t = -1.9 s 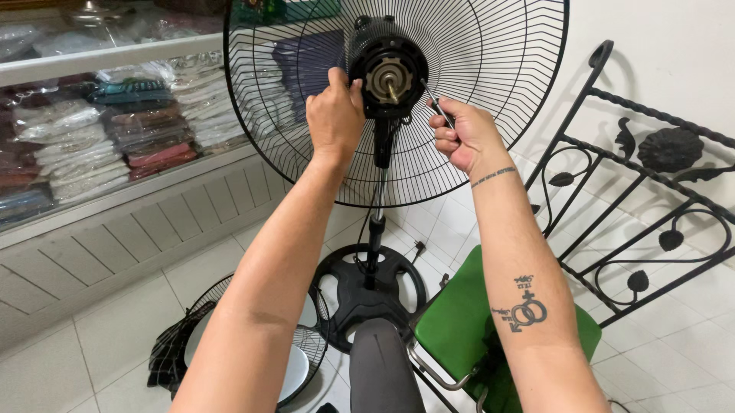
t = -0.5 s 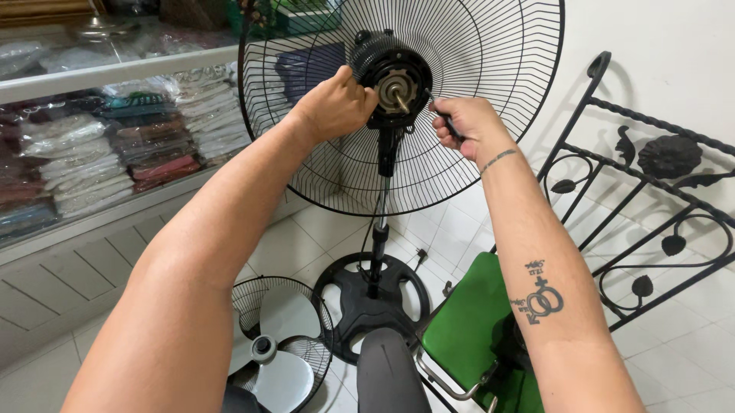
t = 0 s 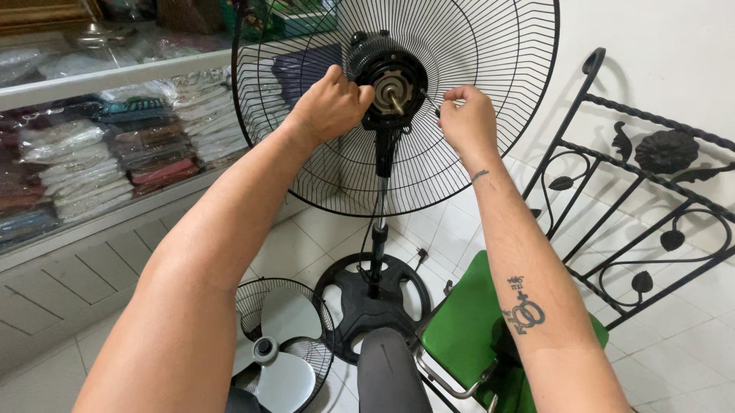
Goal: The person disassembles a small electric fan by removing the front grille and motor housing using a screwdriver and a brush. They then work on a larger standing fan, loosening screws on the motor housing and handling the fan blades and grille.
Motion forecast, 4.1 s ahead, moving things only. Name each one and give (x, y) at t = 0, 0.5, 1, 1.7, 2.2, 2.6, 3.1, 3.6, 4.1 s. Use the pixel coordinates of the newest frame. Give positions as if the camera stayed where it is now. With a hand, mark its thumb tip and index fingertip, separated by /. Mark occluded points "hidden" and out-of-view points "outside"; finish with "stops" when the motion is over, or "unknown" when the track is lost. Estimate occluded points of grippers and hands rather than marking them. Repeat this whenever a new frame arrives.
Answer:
black-handled screwdriver: (439, 111) (438, 115) (432, 120) (428, 108) (426, 119) (426, 127) (422, 151) (415, 163) (402, 179)
left hand: (358, 98)/(352, 99) (353, 103)/(350, 95) (353, 101)/(348, 93) (347, 95)/(338, 96) (333, 105)/(337, 90) (340, 100)/(333, 105) (345, 94)/(340, 100) (338, 87)/(347, 102) (315, 121)/(318, 139)
right hand: (448, 101)/(443, 101) (446, 111)/(440, 109) (439, 115)/(433, 108) (421, 107)/(427, 95) (425, 111)/(437, 108) (420, 125)/(426, 123) (417, 150)/(423, 149) (411, 162)/(417, 160) (402, 179)/(409, 178)

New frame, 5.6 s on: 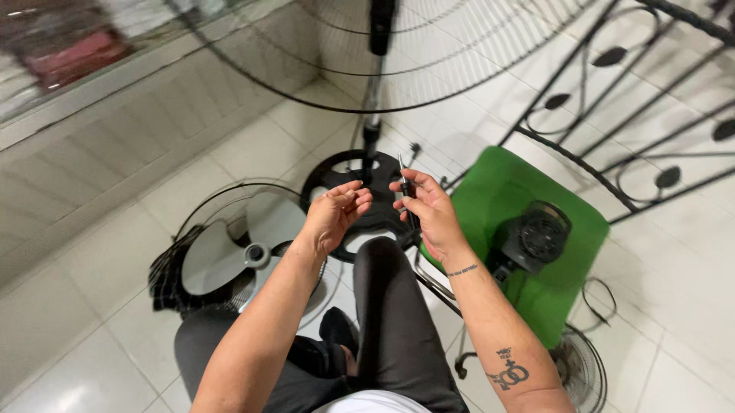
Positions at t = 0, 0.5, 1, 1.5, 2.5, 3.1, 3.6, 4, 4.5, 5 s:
black-handled screwdriver: (408, 190) (609, 221) (574, 209) (572, 207) (569, 209) (570, 210) (572, 210) (573, 211) (566, 217) (560, 178)
paintbrush with orange-tipped handle: hidden (544, 229) (544, 229) (544, 229) (544, 229) (544, 229) (544, 229) (544, 229) (555, 221) (588, 242)
left hand: (352, 191)/(360, 183) (493, 175)/(497, 180) (515, 171)/(524, 181) (506, 183)/(518, 179) (525, 201)/(543, 195) (522, 206)/(545, 187) (520, 204)/(533, 198) (502, 205)/(516, 195) (474, 204)/(485, 192) (457, 205)/(455, 197)
right hand: (407, 200)/(406, 174) (603, 224)/(613, 204) (561, 211)/(564, 202) (560, 206)/(562, 198) (557, 208)/(560, 201) (559, 209)/(561, 201) (560, 208)/(563, 200) (562, 209)/(565, 202) (559, 219)/(555, 213) (597, 218)/(605, 209)

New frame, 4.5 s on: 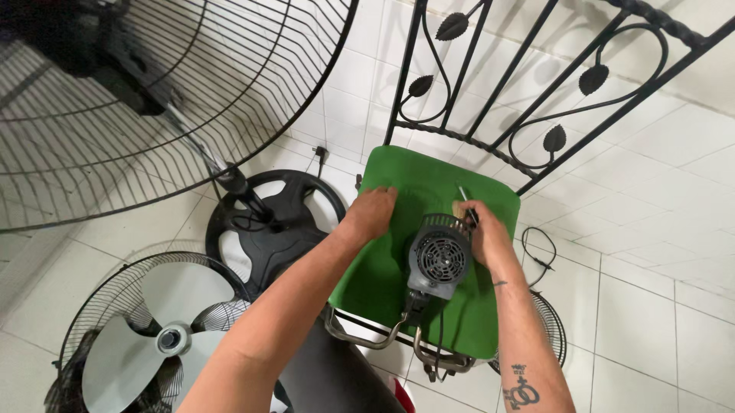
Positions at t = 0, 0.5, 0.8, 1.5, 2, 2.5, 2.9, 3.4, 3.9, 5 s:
black-handled screwdriver: (470, 209) (441, 185) (416, 163) hidden hidden hidden (224, 311) (216, 297) (207, 283) (198, 327)
paintbrush with orange-tipped handle: (462, 215) (495, 231) (423, 215) (148, 345) (177, 337) (217, 333) (231, 327) (214, 327) (204, 295) (179, 373)
grey three-blade fan propeller: (172, 340) (172, 340) (172, 340) (172, 340) (172, 340) (172, 340) (172, 340) (170, 334) (166, 314) (172, 319)
left hand: (381, 216)/(388, 200) (361, 224)/(358, 216) (271, 220)/(264, 212) (57, 389)/(43, 385) (111, 361)/(105, 358) (158, 350)/(154, 350) (197, 364)/(188, 364) (201, 361)/(200, 354) (169, 377)/(164, 376) (185, 373)/(184, 369)
right hand: (463, 213)/(460, 206) (496, 206)/(503, 194) (416, 185)/(420, 163) (121, 337)/(124, 320) (160, 327)/(163, 315) (205, 323)/(209, 312) (220, 320)/(219, 306) (220, 330)/(217, 320) (213, 296)/(209, 286) (194, 333)/(188, 326)

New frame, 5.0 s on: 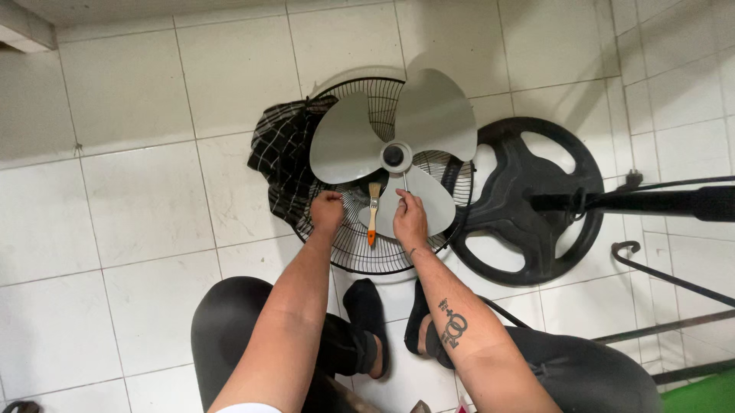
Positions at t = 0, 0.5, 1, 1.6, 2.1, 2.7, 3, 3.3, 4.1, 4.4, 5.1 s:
black-handled screwdriver: (405, 197) (446, 142) outside hidden hidden hidden hidden hidden hidden hidden hidden
left hand: (339, 200)/(338, 196) (405, 145)/(405, 135) outside unknown
right hand: (400, 199)/(398, 187) (438, 144)/(451, 139) outside unknown

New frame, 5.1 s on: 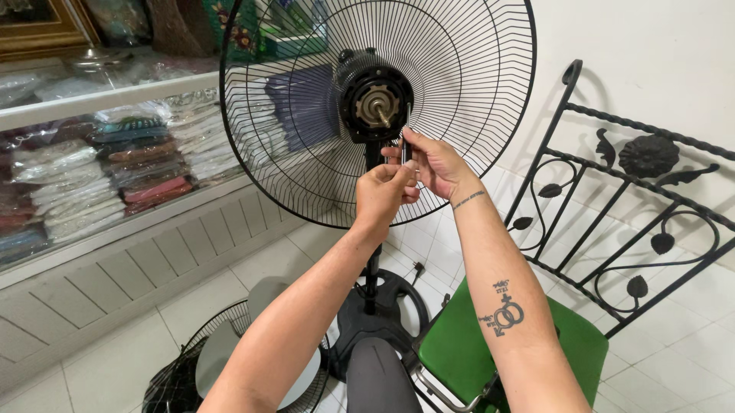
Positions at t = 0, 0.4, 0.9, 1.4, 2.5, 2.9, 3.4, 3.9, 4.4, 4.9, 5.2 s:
black-handled screwdriver: (407, 147) (412, 150) (425, 126) (426, 122) (428, 123) (432, 122) (429, 118) (429, 124) (431, 126) (432, 125) (424, 120)
left hand: (410, 162)/(411, 175) (403, 166)/(415, 181) (379, 129)/(382, 103) (393, 133)/(383, 111) (394, 130)/(383, 112) (395, 128)/(384, 111) (396, 131)/(386, 112) (395, 131)/(386, 113) (394, 131)/(385, 113) (404, 133)/(407, 95) (398, 133)/(402, 100)
right hand: (408, 127)/(394, 136) (416, 135)/(407, 143) (421, 129)/(430, 126) (415, 120)/(429, 116) (427, 119)/(442, 99) (432, 117)/(448, 96) (428, 116)/(440, 109) (426, 121)/(440, 105) (434, 131)/(448, 127) (442, 129)/(458, 120) (424, 124)/(432, 108)

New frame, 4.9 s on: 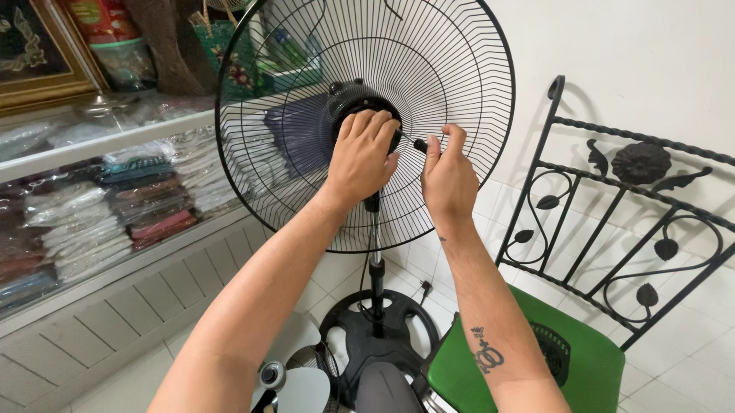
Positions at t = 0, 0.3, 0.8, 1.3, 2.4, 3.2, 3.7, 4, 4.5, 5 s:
black-handled screwdriver: (421, 145) (413, 142) (420, 139) (416, 136) (416, 139) (413, 137) (404, 196) (331, 262) (271, 359) outside
left hand: (395, 154)/(395, 119) (389, 155)/(391, 125) (398, 164)/(390, 146) (395, 133)/(392, 125) (391, 134)/(389, 126) (396, 134)/(393, 130) (373, 211)/(369, 205) (303, 283)/(298, 280) (236, 378)/(236, 377) outside
right hand: (431, 148)/(445, 139) (413, 145)/(419, 130) (423, 145)/(429, 135) (418, 143)/(426, 128) (409, 143)/(423, 128) (413, 143)/(416, 138) (409, 186)/(412, 183) (333, 252)/(335, 249) (282, 343)/(284, 341) (309, 412)/(310, 409)

